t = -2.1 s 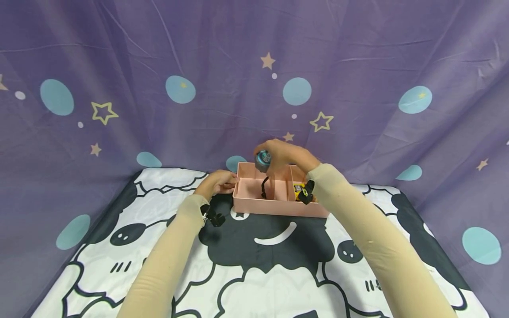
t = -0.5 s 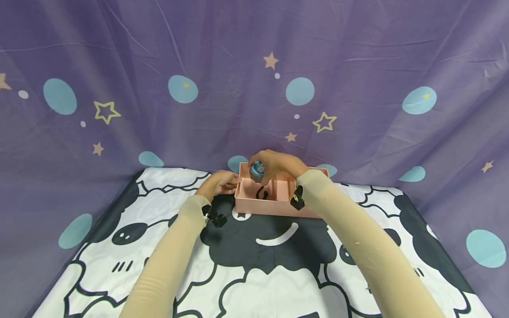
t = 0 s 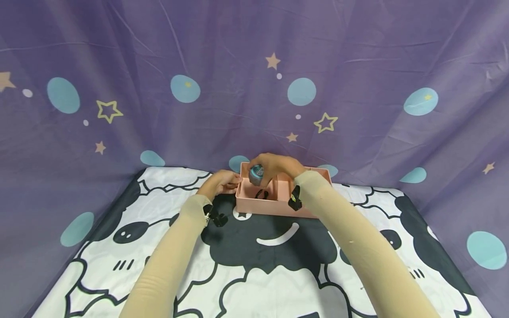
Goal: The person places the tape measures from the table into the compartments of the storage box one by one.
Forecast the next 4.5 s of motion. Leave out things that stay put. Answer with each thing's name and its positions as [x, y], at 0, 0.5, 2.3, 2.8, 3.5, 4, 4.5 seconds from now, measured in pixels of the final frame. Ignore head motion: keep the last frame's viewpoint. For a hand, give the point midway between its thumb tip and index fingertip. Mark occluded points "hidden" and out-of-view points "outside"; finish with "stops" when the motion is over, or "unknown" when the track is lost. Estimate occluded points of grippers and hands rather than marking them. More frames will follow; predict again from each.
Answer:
blue tape measure with black strap: [256, 174] [258, 176] hidden hidden [255, 181] [255, 182] [251, 184]

